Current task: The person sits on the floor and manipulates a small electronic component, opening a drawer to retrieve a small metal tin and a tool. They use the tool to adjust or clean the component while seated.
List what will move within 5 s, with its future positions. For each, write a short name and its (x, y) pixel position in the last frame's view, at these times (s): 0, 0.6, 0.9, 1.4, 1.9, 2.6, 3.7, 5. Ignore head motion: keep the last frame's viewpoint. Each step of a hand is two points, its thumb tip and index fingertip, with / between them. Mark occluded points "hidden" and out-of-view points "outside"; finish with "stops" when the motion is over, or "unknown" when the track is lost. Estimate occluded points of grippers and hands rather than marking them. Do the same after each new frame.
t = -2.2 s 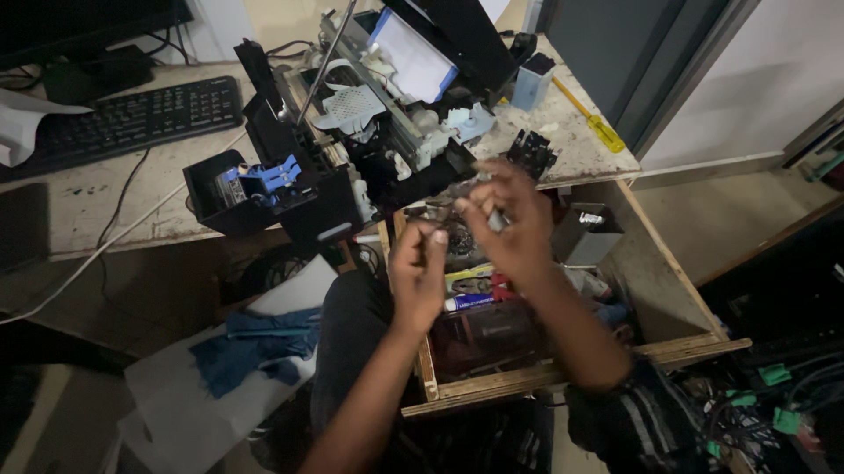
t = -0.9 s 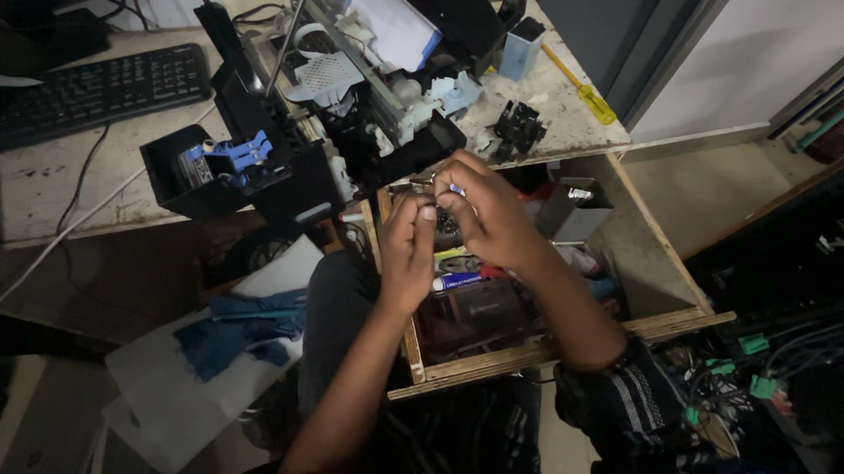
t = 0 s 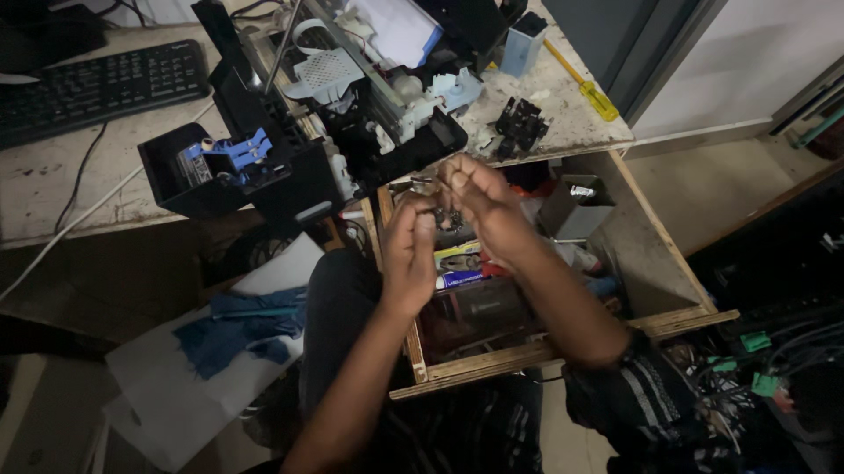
small dark component: (431, 207) (446, 211) (447, 211) (449, 220) (450, 221) (446, 220) (429, 222) (432, 222)
small white and blue glue tube: (475, 197) (485, 201) (487, 203) (498, 185) (501, 208) (496, 217) (482, 199) (489, 208)
left hand: (431, 212)/(444, 212) (441, 214)/(447, 211) (444, 216)/(453, 217) (446, 220)/(451, 221) (446, 221)/(455, 222) (439, 220)/(455, 225) (428, 221)/(440, 211) (433, 220)/(434, 219)
right hand: (450, 176)/(444, 185) (457, 220)/(459, 202) (456, 211)/(461, 205) (485, 190)/(483, 187) (460, 227)/(481, 213) (461, 237)/(472, 226) (466, 212)/(452, 190) (456, 217)/(451, 200)

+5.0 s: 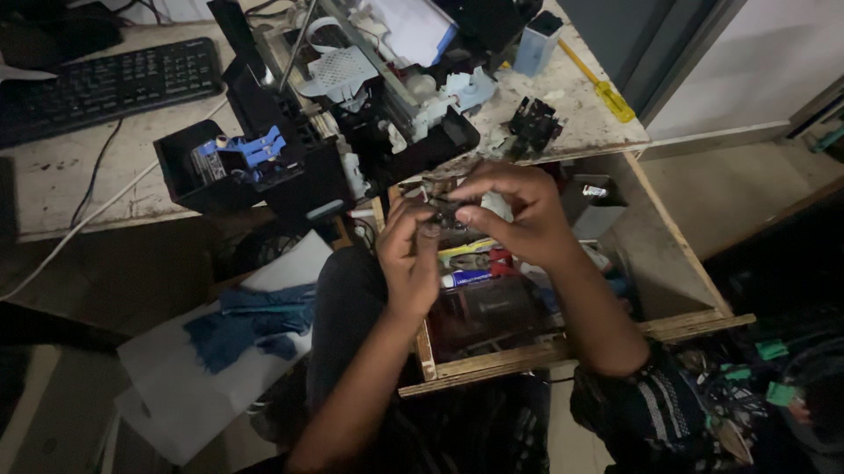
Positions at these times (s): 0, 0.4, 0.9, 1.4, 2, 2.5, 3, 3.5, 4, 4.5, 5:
small white and blue glue tube: (494, 205) (493, 211) (498, 224) (489, 235) (488, 233) (499, 221) (509, 210) stops
left hand: (438, 217)/(439, 216) (444, 222)/(440, 217) (450, 220)/(443, 220) (449, 219)/(438, 218) (449, 219)/(440, 219) (449, 218)/(443, 223) (446, 223)/(440, 224) (453, 225)/(444, 224) (459, 225)/(449, 225) stops
right hand: (461, 214)/(455, 197) (462, 217)/(455, 202) (463, 217)/(463, 206) (459, 221)/(464, 218) (461, 220)/(463, 216) (453, 224)/(458, 209) (466, 215)/(467, 204) (473, 212)/(459, 193) (466, 210)/(448, 189) stops

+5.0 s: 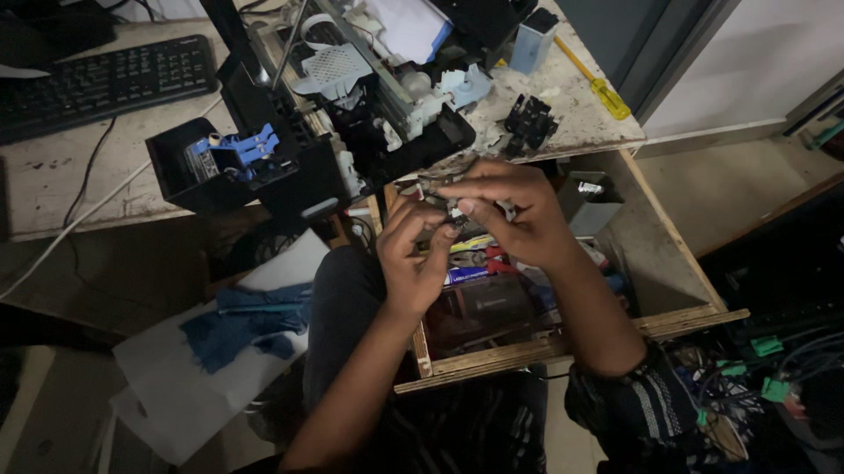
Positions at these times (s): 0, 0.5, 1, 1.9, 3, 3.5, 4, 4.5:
small white and blue glue tube: (502, 209) (493, 201) (496, 203) (502, 206) (461, 195) (488, 194) (499, 212) (491, 211)
right hand: (460, 206)/(444, 189) (461, 203)/(442, 188) (471, 189)/(459, 181) (469, 199)/(454, 198) (464, 203)/(450, 201) (465, 197)/(455, 195) (468, 227)/(462, 216) (464, 222)/(466, 210)

